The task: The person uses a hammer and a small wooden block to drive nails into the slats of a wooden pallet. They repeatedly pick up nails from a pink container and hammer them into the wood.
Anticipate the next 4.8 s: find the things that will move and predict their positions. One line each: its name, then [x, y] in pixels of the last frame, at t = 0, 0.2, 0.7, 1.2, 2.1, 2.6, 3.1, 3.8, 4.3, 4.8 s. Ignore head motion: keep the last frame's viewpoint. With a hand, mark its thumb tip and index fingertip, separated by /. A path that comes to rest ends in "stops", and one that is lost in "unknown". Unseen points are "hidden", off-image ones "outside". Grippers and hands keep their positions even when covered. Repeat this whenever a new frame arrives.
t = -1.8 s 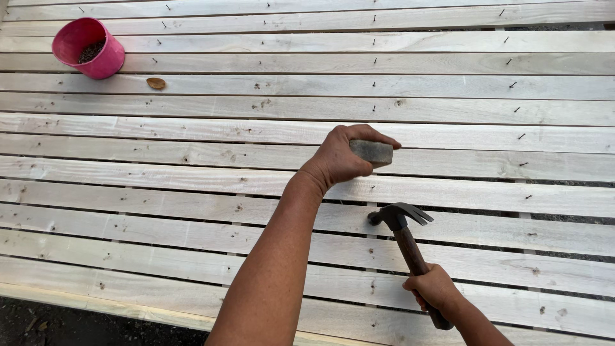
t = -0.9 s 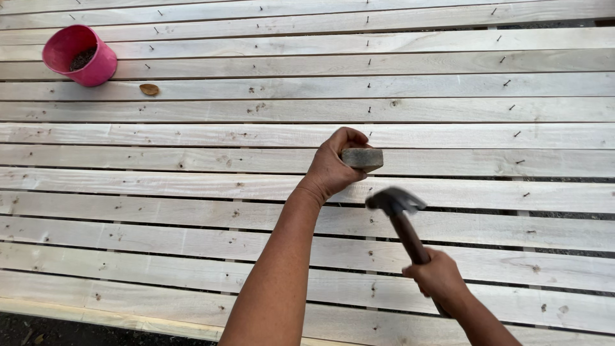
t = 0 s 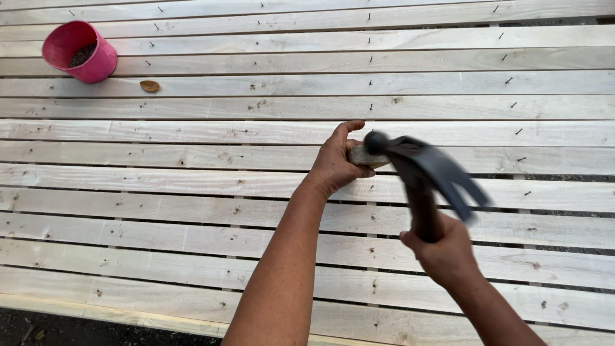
claw hammer with dark wooden handle: [421, 192] [409, 191] [402, 223] [398, 218] [399, 214] [397, 214] [445, 236] [441, 239] [461, 261] [505, 293]
small wooden block: [365, 157] [358, 155] [371, 157] [372, 157] [375, 156] [373, 156] [369, 157] [432, 146] [499, 168] [545, 182]
left hand: [377, 176]/[365, 124] [376, 176]/[364, 125] [376, 179]/[367, 128] [379, 178]/[369, 127] [380, 176]/[372, 127] [380, 176]/[373, 129] [374, 176]/[373, 152] [440, 148]/[435, 118] [509, 170]/[503, 142] [563, 188]/[554, 156]
right hand: [400, 238]/[411, 239] [400, 240]/[409, 238] [395, 253]/[402, 250] [396, 246]/[400, 237] [397, 238]/[402, 234] [402, 242]/[405, 236] [436, 270]/[439, 267] [428, 271]/[435, 276] [443, 287]/[453, 292] [489, 322]/[496, 325]

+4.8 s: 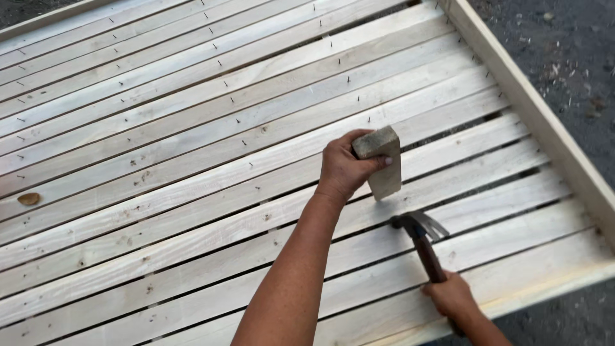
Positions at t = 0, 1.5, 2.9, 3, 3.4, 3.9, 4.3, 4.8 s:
claw hammer with dark wooden handle: [427, 255] [440, 174] [433, 207] [441, 199] [429, 206] [431, 216] stops
small wooden block: [381, 161] [381, 166] [392, 170] [393, 169] [390, 170] [387, 170] [375, 171] [378, 171]
left hand: [391, 161]/[380, 136] [400, 186]/[362, 138] [402, 190]/[368, 141] [402, 192]/[371, 142] [401, 188]/[368, 142] [396, 189]/[375, 146] [386, 186]/[376, 163] [395, 186]/[386, 160]
right hand: [423, 286]/[430, 287] [451, 221]/[469, 224] [444, 240]/[449, 231] [443, 231]/[450, 222] [444, 243]/[447, 235] [450, 246]/[448, 243] [447, 247]/[448, 243] [447, 249]/[449, 248]

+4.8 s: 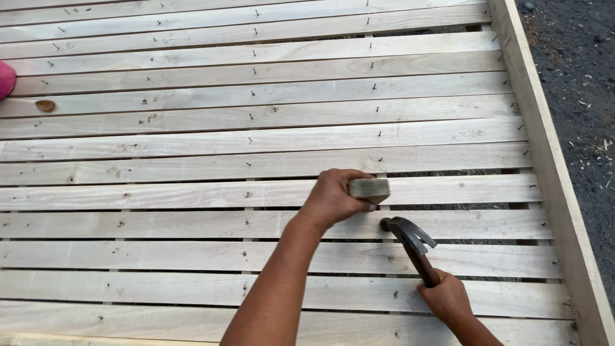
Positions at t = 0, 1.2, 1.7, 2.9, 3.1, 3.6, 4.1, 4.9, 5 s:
claw hammer with dark wooden handle: [417, 255] [421, 262] [424, 265] [419, 258] [419, 257] [419, 257] [450, 176] [426, 179] [447, 173]
small wooden block: [370, 189] [370, 202] [380, 210] [365, 156] [354, 158] [376, 159] [368, 154] [371, 158] [371, 159]
left hand: [382, 210]/[382, 181] [384, 219]/[384, 192] [386, 230]/[388, 205] [375, 175]/[374, 150] [363, 179]/[363, 151] [381, 178]/[380, 153] [373, 173]/[360, 121] [373, 179]/[352, 114] [374, 178]/[352, 114]
right hand: [419, 288]/[421, 287] [419, 293]/[424, 292] [421, 294]/[425, 293] [417, 290]/[421, 289] [416, 290]/[422, 285] [416, 291]/[420, 288] [415, 224]/[427, 230] stops

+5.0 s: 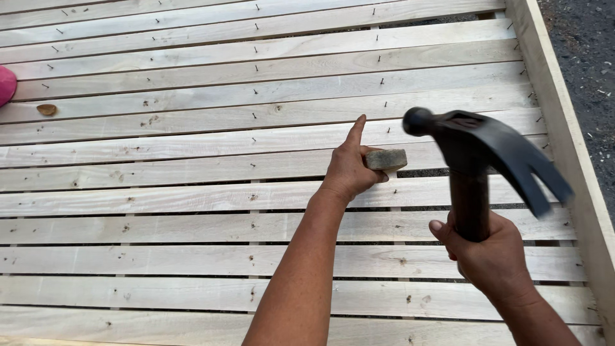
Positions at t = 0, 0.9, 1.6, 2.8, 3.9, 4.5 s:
claw hammer with dark wooden handle: [470, 175] [464, 180] [437, 202] [460, 217] [459, 234] [414, 206]
left hand: [389, 181]/[364, 113] [388, 184]/[365, 120] [388, 182]/[367, 123] [396, 184]/[371, 124] [392, 180]/[394, 157] [397, 178]/[398, 158]
right hand: [432, 228]/[445, 239] [431, 232]/[450, 246] [425, 246]/[435, 249] [425, 239]/[434, 239] [451, 269]/[470, 260] [399, 224]/[403, 223]

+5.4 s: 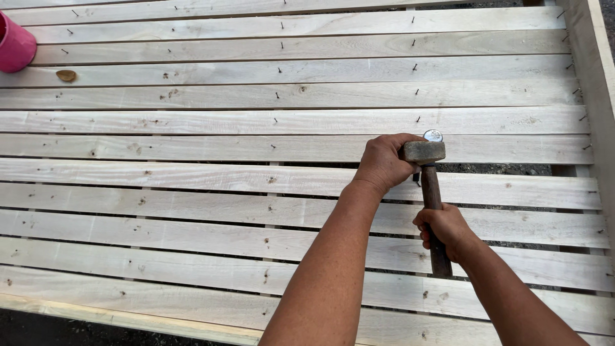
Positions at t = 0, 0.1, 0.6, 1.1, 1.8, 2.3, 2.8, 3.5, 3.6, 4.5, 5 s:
claw hammer with dark wooden handle: [432, 200] [432, 200] [443, 239] [442, 202] [442, 202] [436, 219] [457, 195] [443, 203] [442, 198] [437, 196] [434, 198]
small wooden block: [424, 152] [424, 152] [424, 156] [427, 155] [434, 155] [434, 155] [429, 156] [435, 159] [436, 158] [418, 155] [411, 159]
left hand: [424, 169]/[430, 146] [424, 169]/[428, 146] [420, 170]/[427, 146] [427, 171]/[431, 148] [434, 172]/[437, 148] [430, 176]/[437, 152] [431, 173]/[433, 148] [429, 171]/[441, 146] [431, 172]/[442, 151] [423, 168]/[424, 146] [414, 189]/[382, 184]
right hand: [415, 220]/[419, 219] [415, 220]/[419, 220] [426, 262]/[427, 264] [426, 217]/[425, 218] [421, 215]/[421, 215] [414, 228]/[409, 233] [436, 207]/[435, 209] [420, 211]/[422, 217] [424, 211]/[423, 213] [420, 214]/[421, 215] [417, 216]/[417, 218]

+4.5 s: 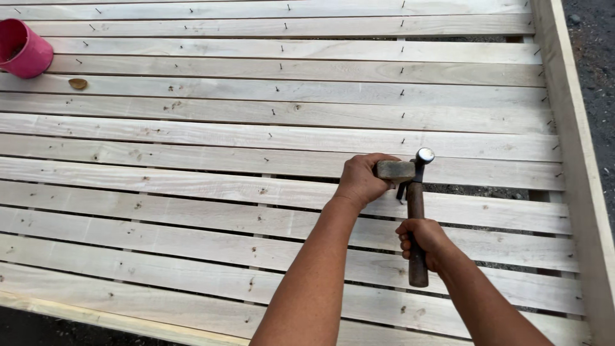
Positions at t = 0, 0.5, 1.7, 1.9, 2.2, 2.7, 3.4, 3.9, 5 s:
claw hammer with dark wooden handle: [416, 211] [413, 213] [425, 224] [425, 231] [437, 238] [419, 245] [405, 210] [408, 200] [428, 175]
left hand: [400, 183]/[402, 164] [394, 203]/[365, 198] [437, 216]/[433, 231] [432, 223]/[431, 238] [423, 234]/[411, 235] [387, 219]/[384, 220] [367, 229]/[370, 230] [374, 228]/[380, 234] [405, 206]/[399, 207]
right hand: [400, 227]/[401, 229] [397, 230]/[397, 232] [421, 240]/[416, 247] [420, 247]/[416, 252] [432, 267]/[436, 264] [440, 281]/[441, 273] [437, 210]/[439, 201] [427, 175]/[434, 168] [445, 120]/[442, 131]

